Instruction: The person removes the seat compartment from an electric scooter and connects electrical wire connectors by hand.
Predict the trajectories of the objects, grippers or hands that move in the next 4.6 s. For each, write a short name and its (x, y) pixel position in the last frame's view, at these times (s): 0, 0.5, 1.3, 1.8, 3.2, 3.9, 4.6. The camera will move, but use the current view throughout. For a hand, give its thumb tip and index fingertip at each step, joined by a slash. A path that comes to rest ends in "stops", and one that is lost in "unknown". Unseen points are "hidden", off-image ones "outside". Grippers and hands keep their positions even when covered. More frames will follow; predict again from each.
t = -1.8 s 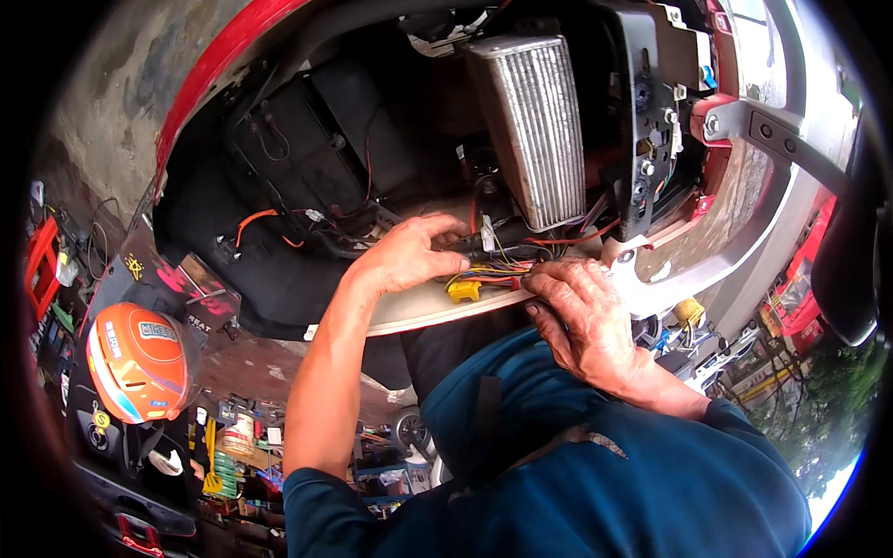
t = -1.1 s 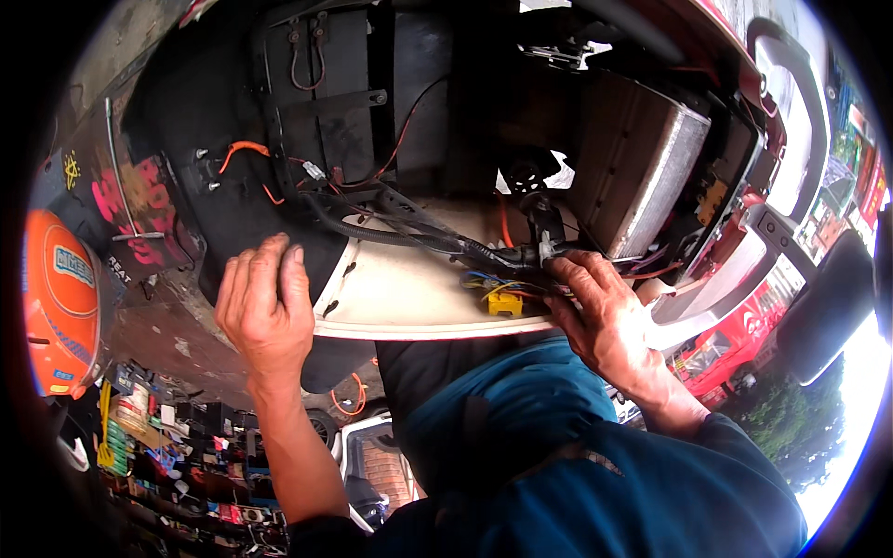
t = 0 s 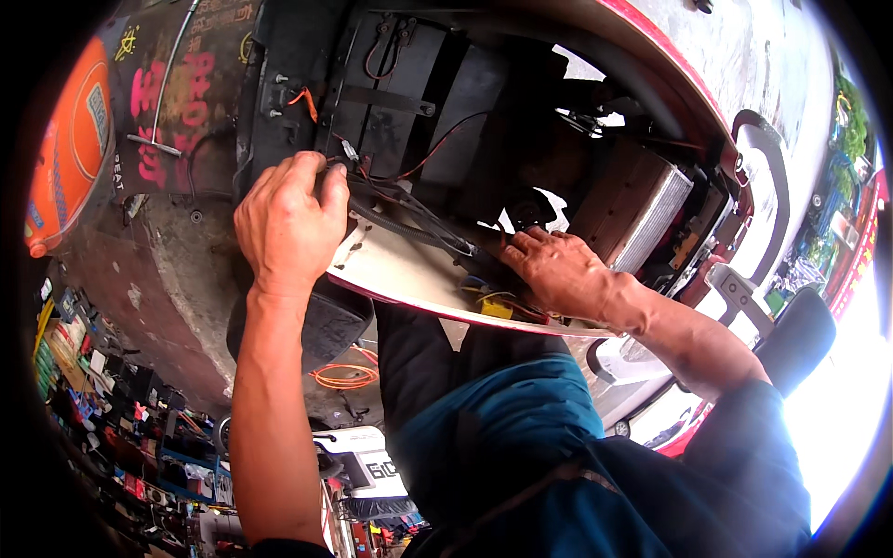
yellow terminal block with multicolored wire bundle: (498, 306) (498, 306) (498, 306) (488, 300) (586, 347) stops
left hand: (338, 171)/(321, 170) (340, 182)/(319, 189) (337, 160)/(324, 158) (336, 158)/(322, 152) (351, 160)/(334, 158) (424, 158)/(411, 144) (623, 327)/(641, 306)
right hand: (526, 274)/(511, 253) (519, 294)/(517, 273) (503, 257)/(505, 237) (490, 291)/(500, 268) (632, 365)/(624, 341) (648, 375)/(658, 356) (666, 373)/(675, 351)

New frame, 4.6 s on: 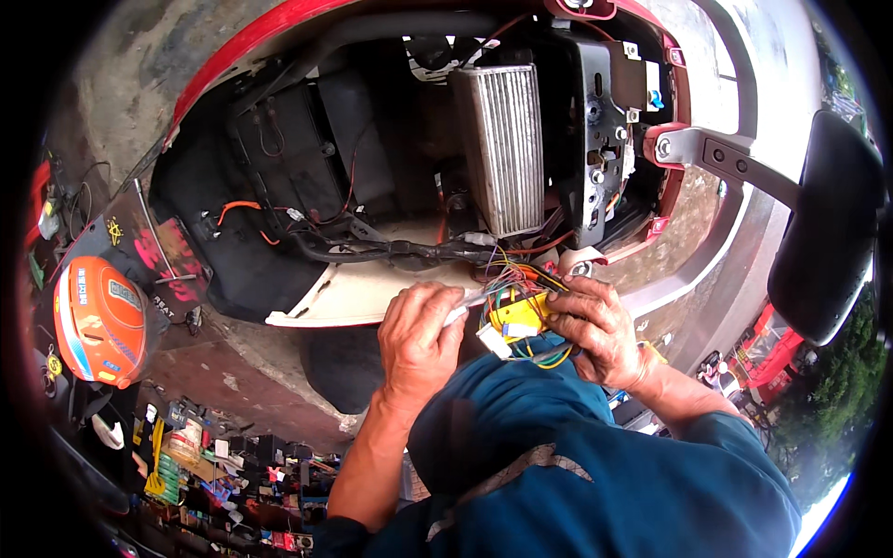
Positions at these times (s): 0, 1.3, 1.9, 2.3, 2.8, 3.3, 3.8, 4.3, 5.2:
yellow terminal block with multicolored wire bundle: (519, 314) (486, 247) (469, 281) (456, 303) stops
left hand: (457, 313)/(458, 290) (473, 274)/(448, 254) (437, 326)/(433, 282) (427, 332)/(412, 272) (329, 295)/(312, 272) (236, 275)/(232, 269) (224, 281)/(219, 278) stops
right hand: (576, 341)/(554, 320) (580, 300)/(594, 267) (601, 316)/(609, 297) (610, 287)/(618, 270) (596, 271)/(600, 253) (542, 284)/(538, 269) (271, 228)/(282, 218) (270, 229)/(284, 214) (270, 228)/(268, 220)

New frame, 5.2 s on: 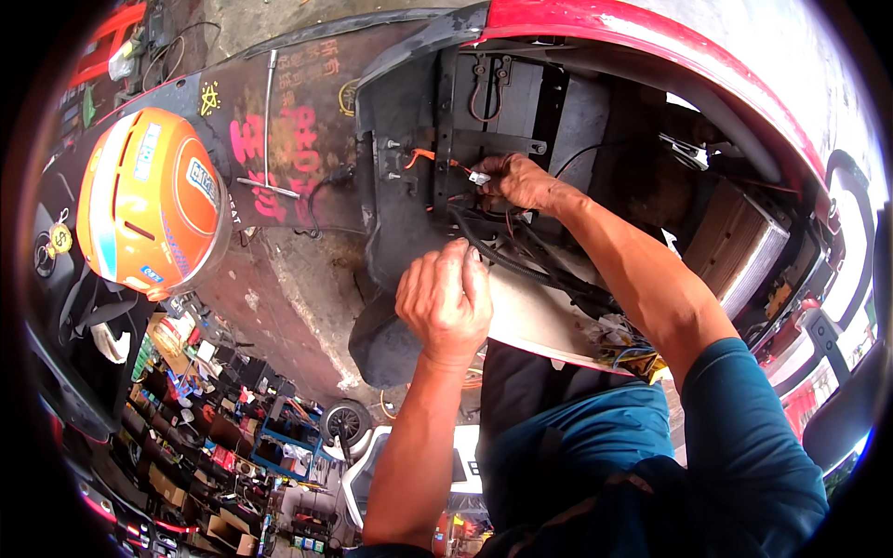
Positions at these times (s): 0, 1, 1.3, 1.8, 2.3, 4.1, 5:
left hand: (466, 252)/(464, 243) (459, 251)/(457, 242) (461, 250)/(460, 241) (467, 250)/(463, 240) (467, 249)/(464, 241) (506, 155)/(494, 158) (505, 145)/(494, 156)
right hand: (480, 193)/(473, 181) (470, 197)/(474, 187) (482, 204)/(477, 194) (496, 207)/(485, 199) (494, 208)/(491, 206) (514, 164)/(519, 157) (504, 158)/(514, 149)

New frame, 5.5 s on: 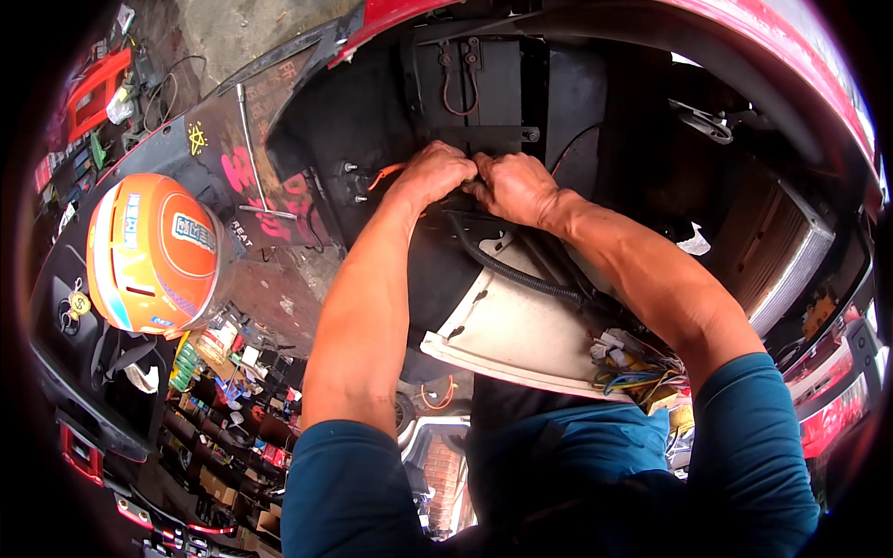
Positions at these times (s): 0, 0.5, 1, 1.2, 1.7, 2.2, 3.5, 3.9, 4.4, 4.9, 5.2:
white connector on orange-sleeved wire: hidden (476, 161) (473, 194) (471, 211) (471, 211) (471, 211) (457, 169) (462, 171) (467, 172) (478, 183) (475, 174)
white connector on thin red and black wires: hidden (516, 181) (514, 197) (520, 224) (523, 233) (536, 250) (477, 175) (465, 179) (472, 177) (482, 186) (481, 178)
left hand: (465, 177)/(458, 180) (471, 165)/(467, 175) (498, 231)/(499, 198) (518, 280)/(514, 257) (529, 307)/(523, 278) (518, 303)/(519, 279) (456, 173)/(450, 165) (460, 177)/(453, 168) (466, 178)/(459, 164) (466, 187)/(466, 171) (466, 180)/(470, 165)
right hand: (474, 187)/(485, 174) (524, 199)/(530, 185) (536, 233)/(523, 219) (535, 287)/(520, 268) (535, 311)/(521, 286) (551, 320)/(541, 301) (507, 190)/(507, 189) (491, 186)/(493, 185) (491, 177)/(496, 176) (494, 182)/(507, 184) (495, 182)/(503, 181)

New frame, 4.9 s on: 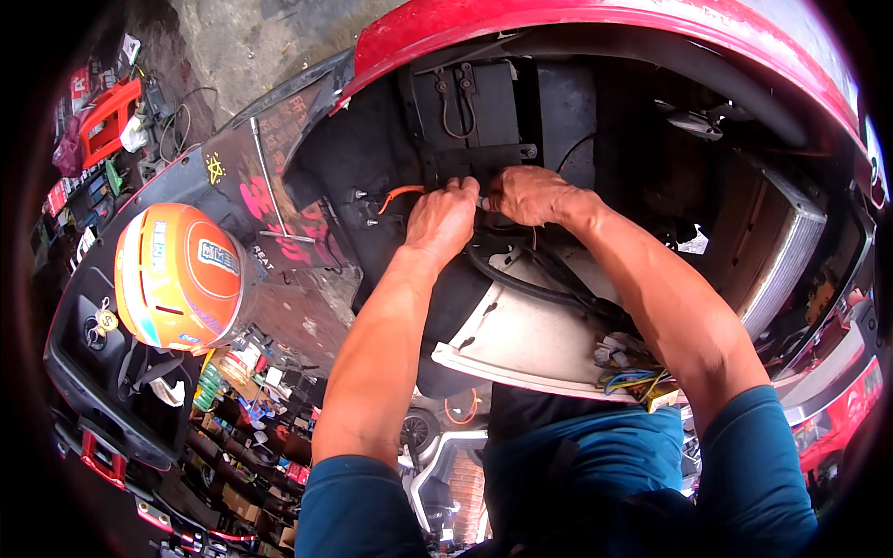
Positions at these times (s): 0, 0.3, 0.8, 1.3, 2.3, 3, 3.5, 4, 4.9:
left hand: (466, 207)/(464, 193) (464, 202)/(467, 187) (465, 204)/(473, 191) (467, 208)/(476, 197) (469, 207)/(479, 192) (373, 258)/(330, 228) (352, 257)/(326, 249) (344, 277)/(321, 257) (341, 264)/(318, 247)
right hand: (488, 201)/(502, 202) (490, 201)/(499, 199) (488, 200)/(495, 200) (493, 203)/(499, 199) (496, 192)/(500, 187) (464, 154)/(463, 134) (443, 146)/(458, 145) (423, 155)/(436, 152) (513, 258)/(510, 245)

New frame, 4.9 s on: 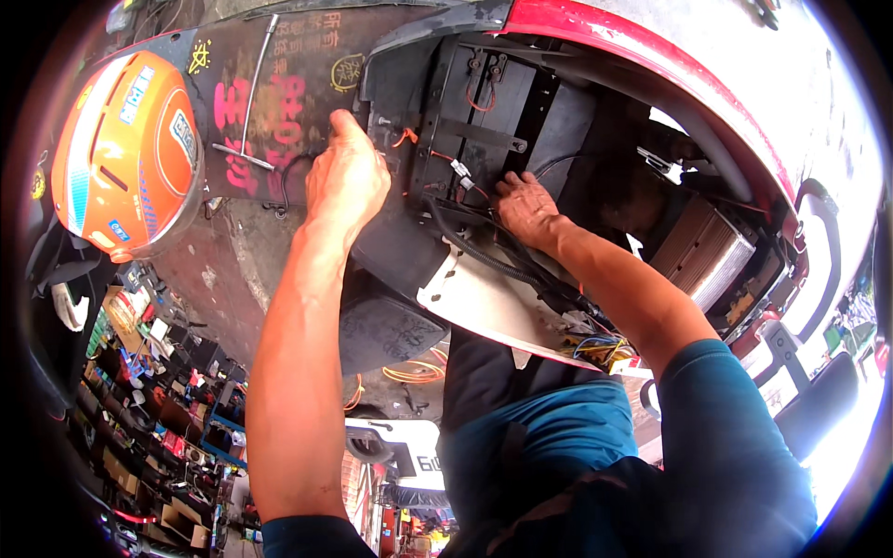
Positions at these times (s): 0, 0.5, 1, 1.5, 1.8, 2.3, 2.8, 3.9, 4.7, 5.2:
white connector on thin red and black wires: (467, 183) (467, 183) (467, 183) (467, 183) (467, 183) (467, 183) (467, 183) (470, 166) stops
left hand: (369, 156)/(345, 131) (372, 166)/(349, 144) (370, 161)/(347, 137) (371, 155)/(351, 129) (376, 150)/(355, 124) (396, 126)/(374, 95) (390, 125)/(370, 99) (477, 146)/(477, 134) (489, 146)/(491, 131) (485, 144)/(489, 133)
right hand: (504, 216)/(499, 206) (480, 241)/(488, 239) (509, 219)/(510, 212) (450, 205)/(439, 189) (449, 201)/(439, 176) (433, 184)/(430, 174) (438, 191)/(432, 183) (501, 169)/(501, 176) (515, 150)/(505, 167) (511, 144)/(506, 165)

